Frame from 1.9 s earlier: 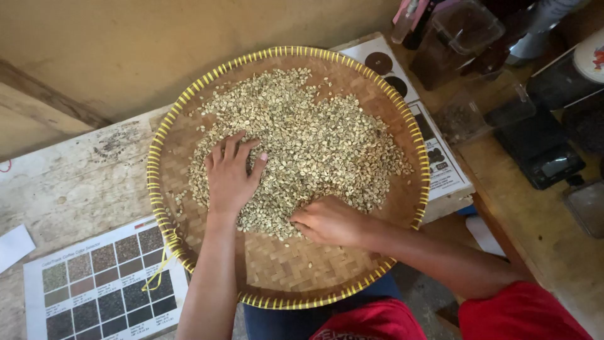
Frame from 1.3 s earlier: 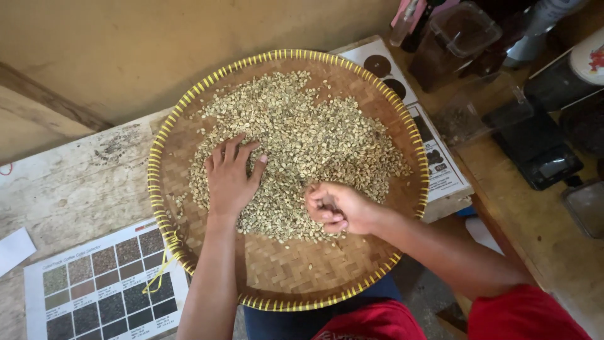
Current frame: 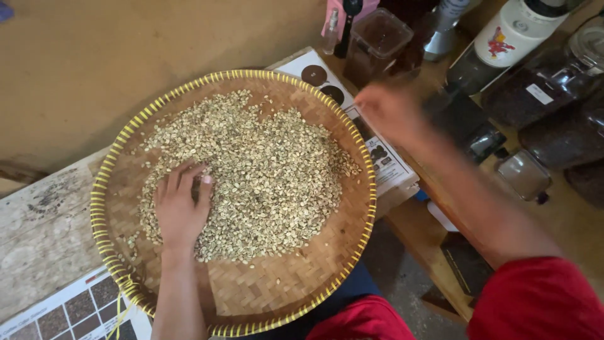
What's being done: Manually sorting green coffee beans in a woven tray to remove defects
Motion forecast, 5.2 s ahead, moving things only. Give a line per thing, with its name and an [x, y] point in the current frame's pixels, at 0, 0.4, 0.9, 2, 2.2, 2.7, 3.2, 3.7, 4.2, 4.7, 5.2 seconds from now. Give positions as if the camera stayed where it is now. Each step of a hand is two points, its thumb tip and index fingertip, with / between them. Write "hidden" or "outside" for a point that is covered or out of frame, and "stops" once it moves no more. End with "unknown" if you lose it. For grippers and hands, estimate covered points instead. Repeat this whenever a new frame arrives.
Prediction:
left hand: [210, 177]/[203, 166] [179, 178]/[181, 167] [165, 180]/[158, 171] [194, 175]/[196, 168] [188, 175]/[191, 167] [165, 176]/[150, 161] [231, 187]/[230, 173] [231, 200]/[231, 180] [207, 184]/[197, 172] [256, 217]/[253, 210] [236, 196]/[238, 181]
right hand: [362, 113]/[356, 105] [251, 296]/[223, 291] [225, 205]/[218, 191] [250, 125]/[242, 109] [225, 121]/[224, 103] [230, 204]/[219, 200] [274, 241]/[253, 222] [269, 230]/[253, 219] [275, 196]/[256, 185] [269, 208]/[263, 203] [265, 203]/[248, 194]

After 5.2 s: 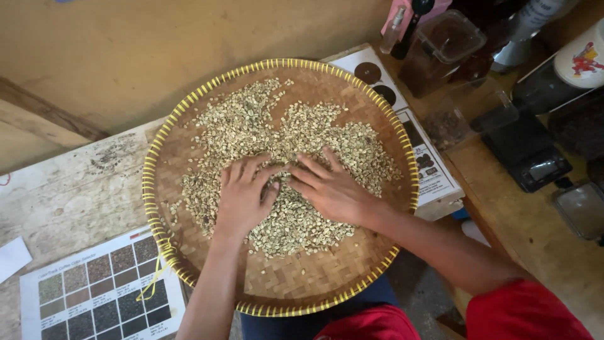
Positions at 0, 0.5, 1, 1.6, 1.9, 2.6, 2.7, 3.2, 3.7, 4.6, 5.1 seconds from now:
left hand: [278, 183]/[282, 169] [281, 188]/[281, 169] [246, 166]/[244, 159] [183, 152]/[182, 150] [168, 163]/[170, 153] [222, 160]/[216, 147] [225, 162]/[218, 146] [270, 170]/[266, 148] [280, 182]/[270, 151] [277, 179]/[268, 151] [247, 157]/[240, 145]
right hand: [305, 195]/[289, 183] [292, 210]/[288, 197] [291, 215]/[292, 209] [270, 284]/[235, 285] [233, 282]/[202, 259] [264, 190]/[258, 175] [274, 181]/[264, 165] [286, 160]/[283, 154] [285, 169]/[286, 169] [283, 162]/[287, 166] [268, 185]/[272, 199]

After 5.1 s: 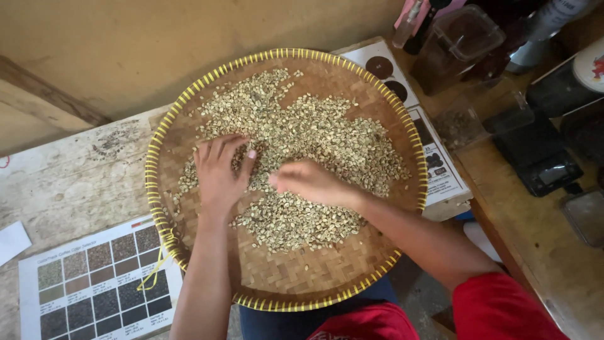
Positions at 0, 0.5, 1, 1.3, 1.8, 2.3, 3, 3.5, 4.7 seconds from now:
left hand: [254, 150]/[248, 138] [247, 150]/[244, 139] [246, 149]/[245, 139] [246, 147]/[242, 138] [242, 146]/[239, 138] [241, 146]/[238, 137] [243, 146]/[239, 137] [242, 145]/[237, 135] [234, 142]/[234, 134]
right hand: [276, 180]/[279, 194] [269, 218]/[273, 219] [270, 216]/[267, 215] [268, 194]/[266, 198] [260, 211]/[262, 221] [263, 223]/[267, 224] [263, 222]/[263, 226] [253, 208]/[253, 218] [256, 213]/[249, 218]

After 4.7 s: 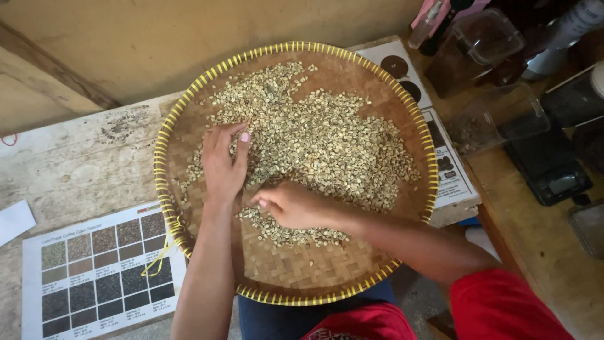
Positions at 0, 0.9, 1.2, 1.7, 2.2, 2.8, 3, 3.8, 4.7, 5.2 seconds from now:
right hand: [265, 205]/[257, 210] [276, 217]/[278, 219] [287, 223]/[286, 224] [280, 221]/[279, 222] [272, 201]/[276, 206] [265, 218]/[268, 220] [266, 219]/[269, 218] [270, 224]/[263, 216] [514, 95]/[506, 102] [419, 138]/[416, 139]

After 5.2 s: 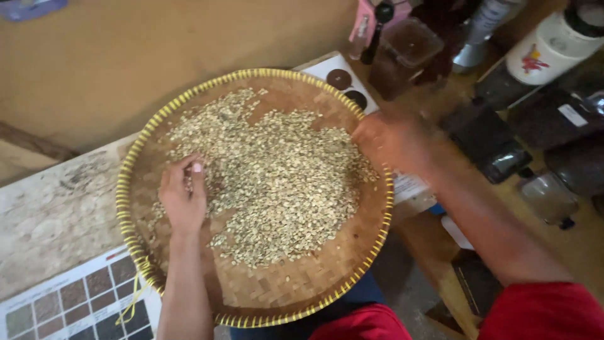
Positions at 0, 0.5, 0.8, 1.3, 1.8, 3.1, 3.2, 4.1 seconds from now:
pile of green coffee beans: [268, 176] [268, 168] [267, 167] [263, 163] [269, 166] [265, 170] [265, 169] [260, 173]
left hand: [195, 166]/[196, 157] [166, 167]/[166, 159] [162, 167]/[161, 159] [123, 184]/[126, 168] [174, 169]/[168, 158] [229, 170]/[230, 158] [228, 170]/[229, 159] [224, 168]/[225, 157]
right hand: [360, 140]/[359, 142] [225, 286]/[203, 274] [225, 197]/[217, 174] [177, 250]/[171, 243] [230, 163]/[214, 147] [306, 179]/[304, 148] [293, 193]/[290, 154] [270, 188]/[265, 168]

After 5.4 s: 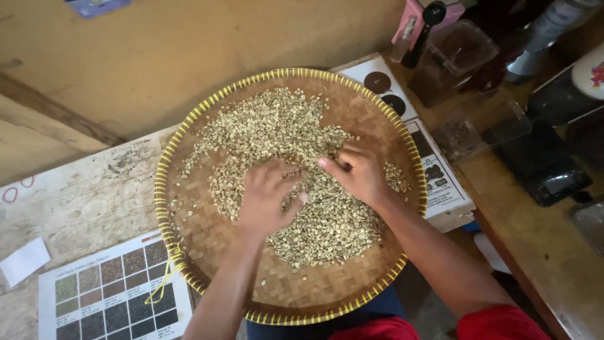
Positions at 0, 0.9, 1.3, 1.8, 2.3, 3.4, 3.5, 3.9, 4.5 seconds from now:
left hand: [308, 195]/[303, 179] [261, 165]/[255, 155] [268, 172]/[254, 153] [246, 163]/[248, 156] [240, 162]/[244, 155] [257, 168]/[254, 158] stops
right hand: [321, 161]/[347, 173] [314, 173]/[308, 162] [306, 187]/[304, 171] [294, 128]/[298, 100] [273, 170]/[270, 163] [304, 205]/[303, 206] stops

